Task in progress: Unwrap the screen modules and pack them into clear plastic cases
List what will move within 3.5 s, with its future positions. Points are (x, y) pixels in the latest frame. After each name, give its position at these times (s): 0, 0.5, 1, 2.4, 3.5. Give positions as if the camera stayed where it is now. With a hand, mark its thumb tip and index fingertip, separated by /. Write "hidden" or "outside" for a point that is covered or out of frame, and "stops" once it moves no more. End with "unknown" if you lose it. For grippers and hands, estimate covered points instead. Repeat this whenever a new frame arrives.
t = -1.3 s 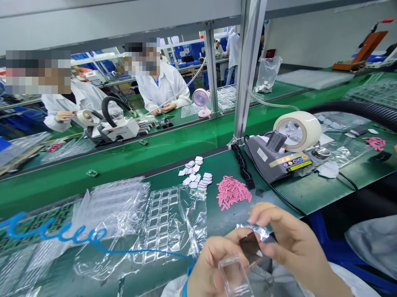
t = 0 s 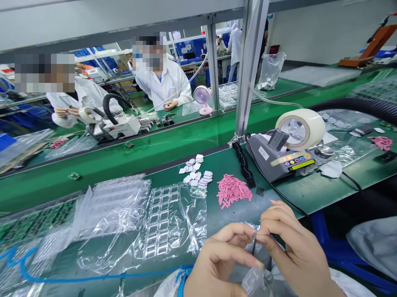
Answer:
dark screen module: (254, 246) (246, 231) (236, 222) (234, 243) (207, 227)
clear plastic case: (257, 282) (240, 261) (217, 231) (231, 244) (207, 228)
left hand: outside/(264, 271) (231, 260)/(246, 246) (207, 219)/(227, 223) (236, 249)/(226, 245) (201, 219)/(213, 218)
right hand: (261, 233)/(263, 243) (259, 240)/(262, 251) (255, 223)/(254, 223) (242, 252)/(247, 247) (221, 207)/(223, 206)

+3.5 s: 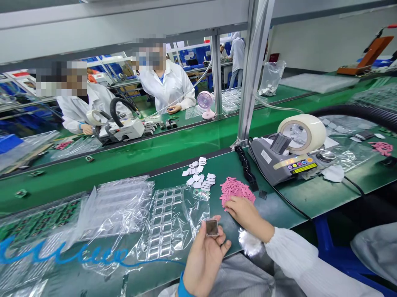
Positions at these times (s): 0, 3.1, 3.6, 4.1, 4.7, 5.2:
dark screen module: (212, 228) hidden hidden (228, 229) (248, 234) (250, 247)
clear plastic case: (212, 229) hidden hidden (227, 230) (248, 235) (250, 247)
white backing sheet: hidden hidden hidden (240, 224) (267, 216) (256, 237)

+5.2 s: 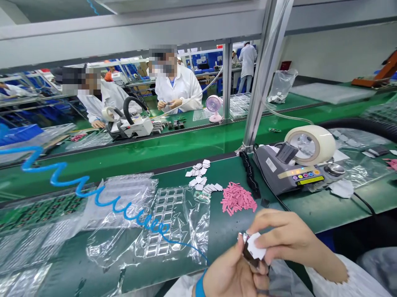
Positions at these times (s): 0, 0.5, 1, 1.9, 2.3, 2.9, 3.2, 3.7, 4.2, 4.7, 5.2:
dark screen module: (249, 255) hidden hidden hidden hidden hidden (295, 239) (271, 237) (260, 241) (235, 240) (232, 236)
clear plastic case: (249, 255) hidden hidden hidden hidden hidden (295, 239) (271, 237) (260, 241) (235, 240) (231, 236)
white backing sheet: (256, 246) (255, 259) (259, 261) (257, 251) (281, 270) (304, 251) hidden hidden hidden hidden hidden
left hand: (244, 232)/(264, 260) (251, 239)/(262, 263) (251, 246)/(273, 257) (252, 239)/(259, 249) (270, 253)/(280, 262) (308, 268)/(305, 249) (296, 244)/(292, 243) (267, 234)/(268, 235) (254, 236)/(253, 244) (228, 234)/(233, 241) (226, 232)/(224, 243)
right hand: (266, 264)/(253, 254) (259, 265)/(251, 270) (260, 279)/(262, 283) (258, 264)/(256, 266) (295, 274)/(277, 266) (310, 263)/(298, 244) (315, 196)/(304, 195) (320, 201)/(319, 211) (268, 233)/(274, 248) (267, 276)/outside (239, 229)/(240, 233)

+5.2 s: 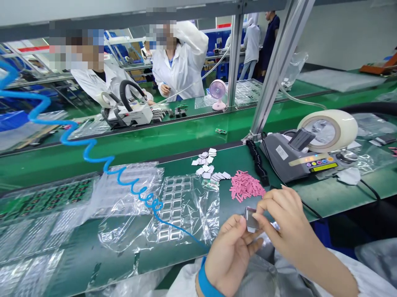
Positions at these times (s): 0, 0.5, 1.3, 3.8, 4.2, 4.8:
dark screen module: (252, 219) (209, 220) hidden hidden hidden hidden
clear plastic case: (251, 219) (209, 220) (215, 221) hidden hidden hidden
small green circuit board: hidden hidden (243, 187) hidden (162, 134) (162, 134)
clear plastic cover film: (175, 214) (175, 214) (175, 214) (175, 214) (189, 217) (187, 209)
left hand: (245, 216)/(243, 227) (206, 221)/(204, 226) (213, 226)/(205, 205) (182, 132)/(179, 133) (186, 191)/(184, 189) (174, 173)/(174, 179)
right hand: (259, 212)/(260, 217) (219, 192)/(223, 188) (246, 193)/(244, 185) unknown

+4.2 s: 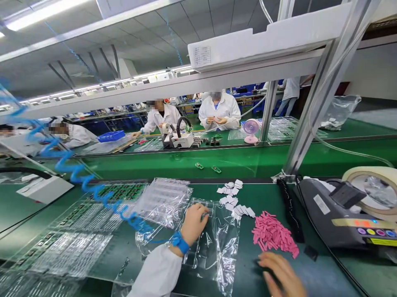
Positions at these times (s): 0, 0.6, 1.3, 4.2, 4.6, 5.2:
clear plastic cover film: (208, 243) (210, 233) (198, 233) stops
left hand: (210, 214)/(209, 212) (203, 194)/(202, 199) (292, 247)/(286, 252) unknown

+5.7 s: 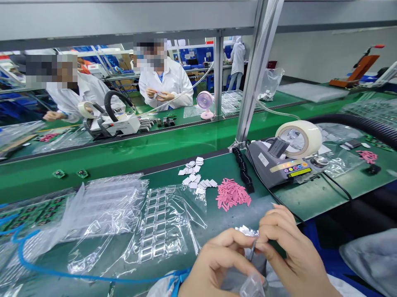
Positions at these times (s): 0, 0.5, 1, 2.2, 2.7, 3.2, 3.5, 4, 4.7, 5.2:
clear plastic case: (252, 287) (253, 277) (212, 229) (229, 251) (251, 274) (262, 280) (262, 276) (240, 257) (233, 237) (238, 240)
dark screen module: (253, 249) (254, 243) (228, 219) (253, 242) (257, 243) (260, 243) (259, 243) (250, 234) (253, 234) (253, 242)
left hand: outside/(267, 283) outside/(267, 274) (198, 214)/(220, 225) (208, 236)/(245, 252) (245, 295)/(267, 274) outside/(274, 272) outside/(273, 272) (225, 247)/(251, 252) (220, 219)/(247, 235) (240, 267)/(236, 230)
right hand: (258, 240)/(262, 251) (262, 241)/(262, 251) (247, 224)/(245, 226) (270, 269)/(258, 229) (261, 233)/(268, 241) (262, 231)/(269, 243) (260, 229)/(267, 243) (267, 247)/(270, 256) (260, 247)/(255, 224) (276, 263)/(272, 237)

